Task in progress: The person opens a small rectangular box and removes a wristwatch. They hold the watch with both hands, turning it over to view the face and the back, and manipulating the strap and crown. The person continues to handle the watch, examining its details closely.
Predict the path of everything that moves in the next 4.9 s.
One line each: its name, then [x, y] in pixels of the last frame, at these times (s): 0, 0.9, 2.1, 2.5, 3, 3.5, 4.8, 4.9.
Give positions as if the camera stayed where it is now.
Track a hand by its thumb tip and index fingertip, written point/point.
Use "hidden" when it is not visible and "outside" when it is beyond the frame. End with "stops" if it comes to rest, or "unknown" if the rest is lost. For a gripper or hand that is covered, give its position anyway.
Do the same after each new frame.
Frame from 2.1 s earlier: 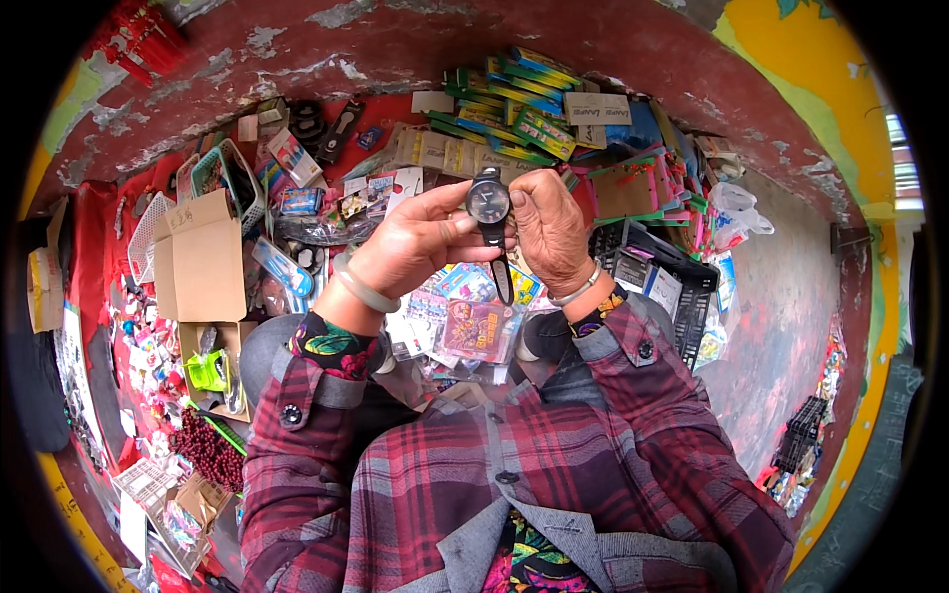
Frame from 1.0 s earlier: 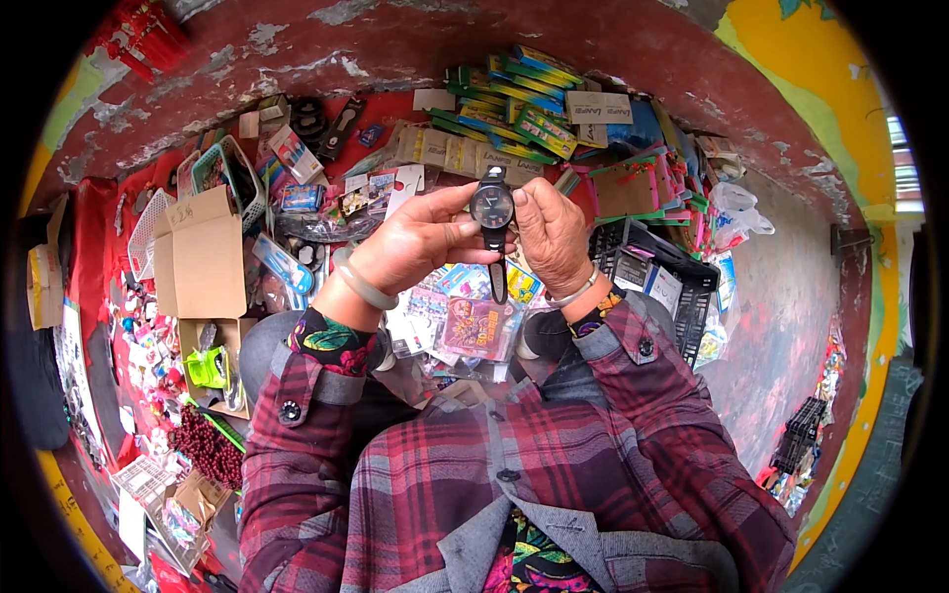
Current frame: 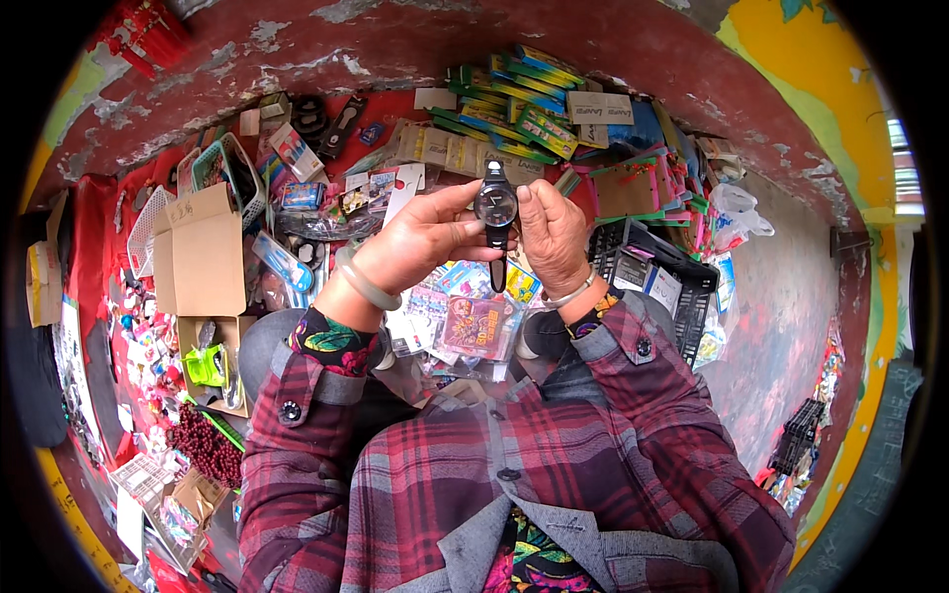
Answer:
black wristwatch: [497, 206] [478, 193] [479, 191] [484, 200] [485, 206] [486, 202] [487, 219] [485, 227]
left hand: [475, 223]/[493, 189] [466, 207]/[481, 172] [465, 206]/[482, 173] [475, 211]/[492, 182] [485, 226]/[496, 192] [481, 229]/[482, 186] [450, 240]/[484, 200] [447, 246]/[484, 210]
right hand: [518, 190]/[521, 210] [524, 175]/[512, 219] [523, 173]/[495, 193] [523, 191]/[492, 189] [525, 199]/[496, 206] [518, 188]/[488, 186] [512, 231]/[480, 196] [516, 242]/[486, 214]

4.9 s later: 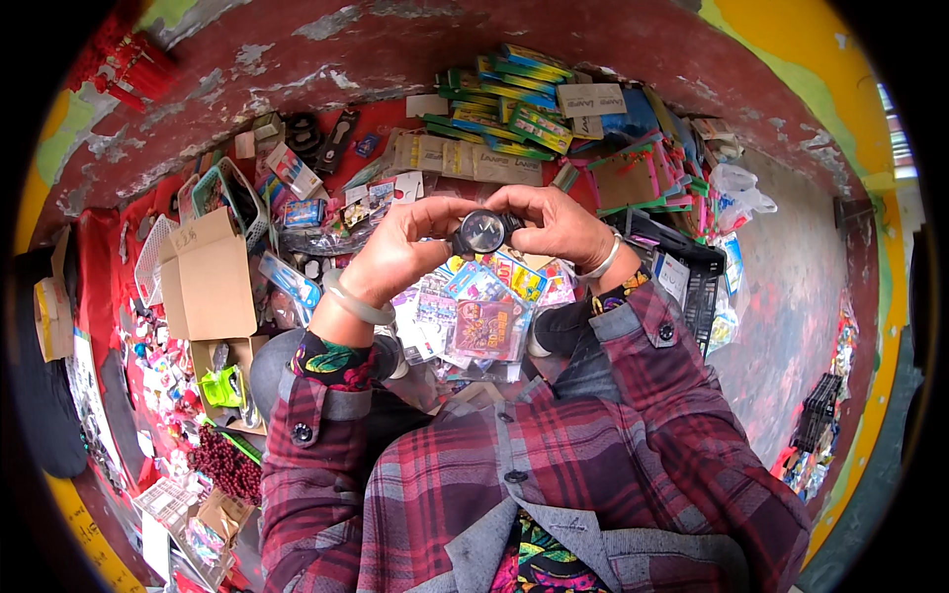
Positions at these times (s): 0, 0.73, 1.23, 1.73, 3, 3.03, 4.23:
black wristwatch: [482, 231] [500, 263] [483, 220] [495, 230] [474, 207] [475, 207] [479, 214]
left hand: [446, 254]/[480, 214] [492, 275]/[507, 263] [476, 230]/[496, 210] [492, 244]/[512, 227] [449, 203]/[487, 206] [449, 203]/[488, 207] [456, 200]/[502, 202]
right hand: [515, 244]/[482, 218] [528, 253]/[509, 241] [515, 188]/[491, 220] [507, 195]/[486, 204] [504, 203]/[473, 215] [504, 203]/[474, 214] [505, 216]/[477, 213]

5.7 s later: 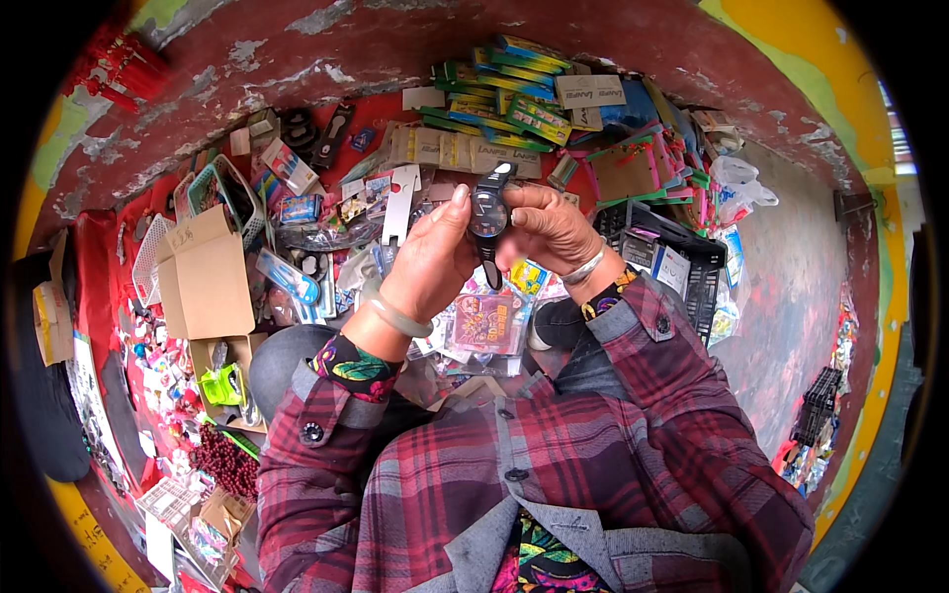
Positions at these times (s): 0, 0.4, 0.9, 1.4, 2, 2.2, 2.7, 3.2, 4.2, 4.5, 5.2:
left hand: [454, 189]/[502, 196] [441, 184]/[489, 195] [440, 189]/[487, 191] [449, 185]/[498, 192] [449, 188]/[495, 191] [454, 189]/[490, 184] [448, 187]/[478, 180] stops
right hand: [519, 212]/[486, 200] [508, 199]/[481, 188] [510, 191]/[486, 186] [512, 191]/[486, 188] [509, 191]/[485, 183] [509, 188]/[489, 172] [507, 192]/[498, 181] stops

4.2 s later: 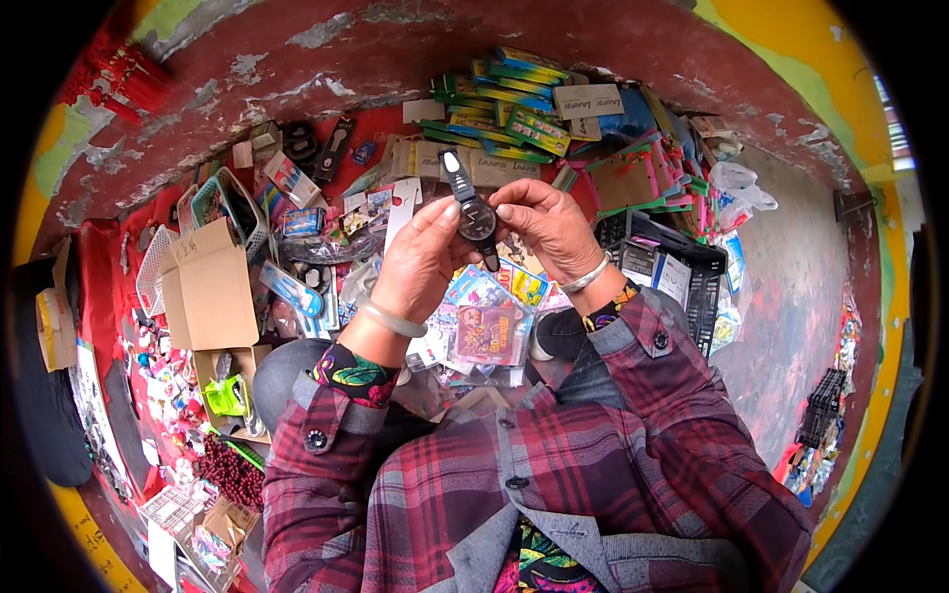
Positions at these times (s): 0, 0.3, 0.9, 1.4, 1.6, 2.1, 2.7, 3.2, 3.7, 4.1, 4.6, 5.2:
black wristwatch: [476, 221] [476, 219] [473, 217] [474, 217] [475, 218] [478, 218] [483, 224] [489, 230] [491, 235] [458, 235] [460, 233] [465, 222]
left hand: [448, 205]/[478, 201] [448, 205]/[479, 201] [445, 202]/[478, 198] [445, 201]/[478, 197] [443, 200]/[479, 198] [446, 202]/[481, 198] [452, 207]/[481, 199] [464, 213]/[489, 201] [469, 215]/[494, 206] [443, 206]/[480, 214] stops
right hand: [507, 211]/[496, 199] [507, 207]/[496, 199] [508, 206]/[497, 198] [503, 208]/[496, 202] [505, 209]/[497, 205] [507, 209]/[502, 205] [505, 211]/[511, 217] [507, 212]/[521, 231] [507, 214]/[516, 246] [508, 221]/[511, 250] [499, 233]/[490, 251] [490, 214]/[486, 213]

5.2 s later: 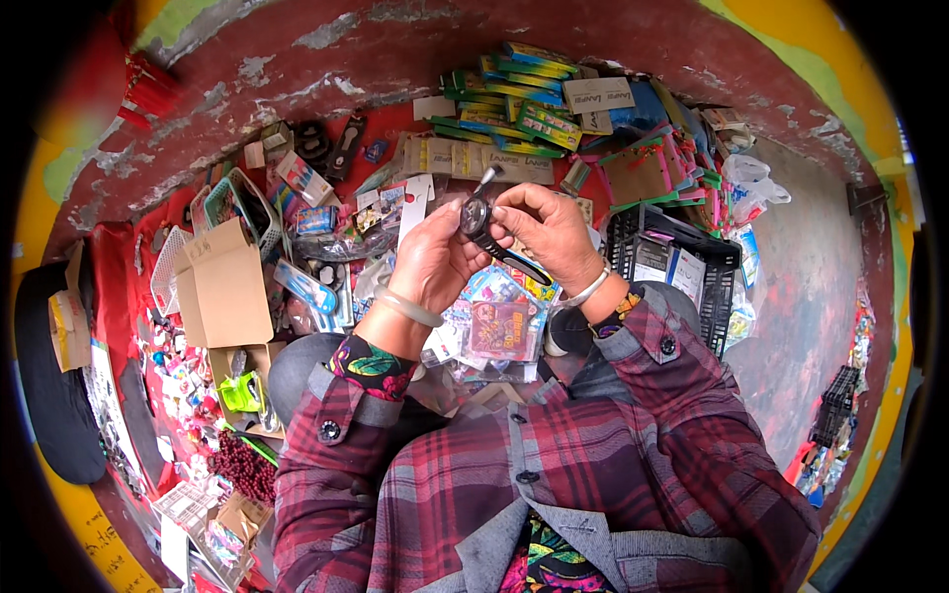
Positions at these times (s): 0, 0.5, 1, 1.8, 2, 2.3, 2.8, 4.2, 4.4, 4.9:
right hand: [499, 210]/[495, 209] [509, 217]/[506, 213] [510, 225]/[510, 222] [515, 208]/[506, 205] [513, 201]/[506, 196] [507, 209]/[513, 199] stops

